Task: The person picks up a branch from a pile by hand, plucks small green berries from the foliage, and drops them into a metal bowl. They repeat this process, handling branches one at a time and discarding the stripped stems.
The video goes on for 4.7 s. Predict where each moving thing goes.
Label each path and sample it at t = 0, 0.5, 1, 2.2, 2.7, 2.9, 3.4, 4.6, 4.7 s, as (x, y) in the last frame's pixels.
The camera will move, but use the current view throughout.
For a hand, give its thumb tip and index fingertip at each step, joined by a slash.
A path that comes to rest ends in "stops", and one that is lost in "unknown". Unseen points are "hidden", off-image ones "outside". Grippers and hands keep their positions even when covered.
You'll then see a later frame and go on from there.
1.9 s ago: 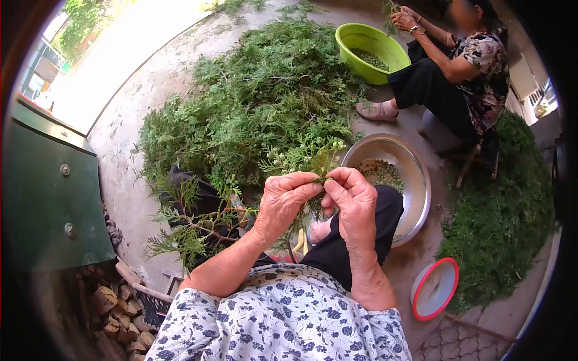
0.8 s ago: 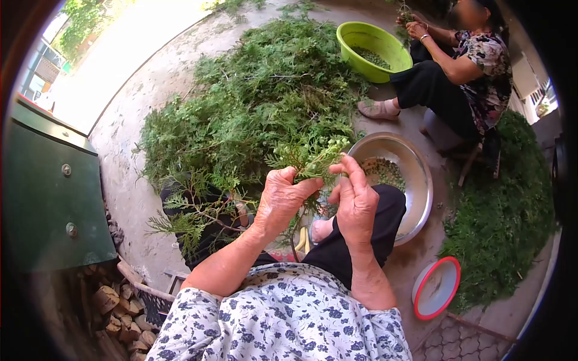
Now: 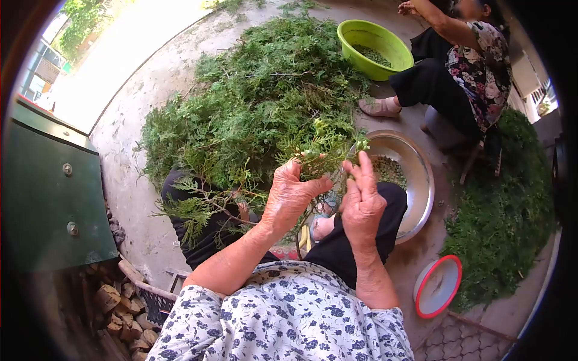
cypress branch with green berries: (298, 167) (302, 169) (304, 165) (305, 165) (306, 166) (306, 168) (306, 164) (315, 173) (319, 173)
left hand: (332, 181)/(326, 159) (336, 187)/(324, 171) (314, 168)/(315, 170) (324, 173)/(325, 172) (325, 178)/(327, 170) (326, 181)/(328, 175) (318, 167)/(320, 167) (297, 176)/(307, 164) (302, 177)/(309, 165)
right hand: (352, 180)/(365, 152) (368, 176)/(365, 160) (331, 177)/(332, 164) (330, 177)/(335, 167) (337, 167)/(338, 160) (331, 169)/(331, 165) (351, 161)/(348, 158) (431, 189)/(434, 182) (411, 182)/(413, 176)

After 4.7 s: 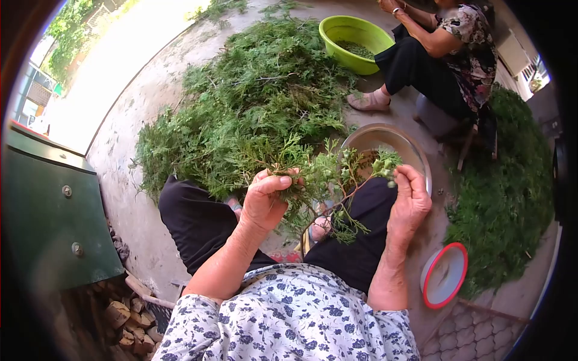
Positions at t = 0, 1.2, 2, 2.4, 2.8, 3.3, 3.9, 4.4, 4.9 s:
cypress branch with green berries: (303, 176) (285, 178) (286, 175) (283, 174) (290, 177) (290, 180) (285, 175) (288, 177) (291, 177)
left hand: (285, 181)/(292, 169) (300, 181)/(298, 178) (292, 179)/(295, 180) (294, 176)/(295, 177) (299, 179)/(301, 180) (285, 168)/(284, 166) (276, 164)/(275, 165) stops
right hand: (400, 175)/(401, 169) (319, 173)/(317, 168) (317, 175)/(312, 171) (312, 178)/(303, 170) (341, 164)/(328, 166) (423, 178)/(425, 169) (372, 193)/(366, 196) (335, 192)/(330, 189) (340, 200)/(335, 195)

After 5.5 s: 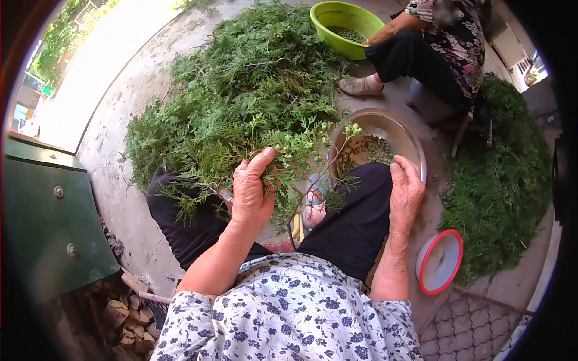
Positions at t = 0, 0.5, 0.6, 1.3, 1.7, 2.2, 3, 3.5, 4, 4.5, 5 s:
cypress branch with green berries: (284, 162) (288, 162) (303, 163) (306, 162) (300, 149) (206, 117) (175, 97) (173, 123) (160, 147) (161, 146) (179, 109)
small green berry: hidden hidden hidden hidden hidden hidden (281, 231) (281, 231) (282, 233) (283, 203) (285, 162)
left hand: (267, 151)/(268, 152) (259, 144)/(257, 145) (261, 142)/(252, 141) (293, 175)/(293, 162) (317, 177)/(312, 158) (224, 117)/(225, 108) (171, 82)/(176, 79) (162, 103)/(165, 97) (143, 117)/(148, 114) (143, 124)/(147, 120) (176, 100)/(182, 101)
right hand: (393, 164)/(398, 158) (329, 166)/(321, 171) (335, 171)/(325, 173) (339, 173)/(328, 172) (325, 156)/(317, 157) (332, 128)/(324, 126) (312, 186)/(311, 187) (299, 197)/(302, 201) (283, 234)/(286, 237) (284, 229)/(290, 231) (284, 164)/(287, 161)

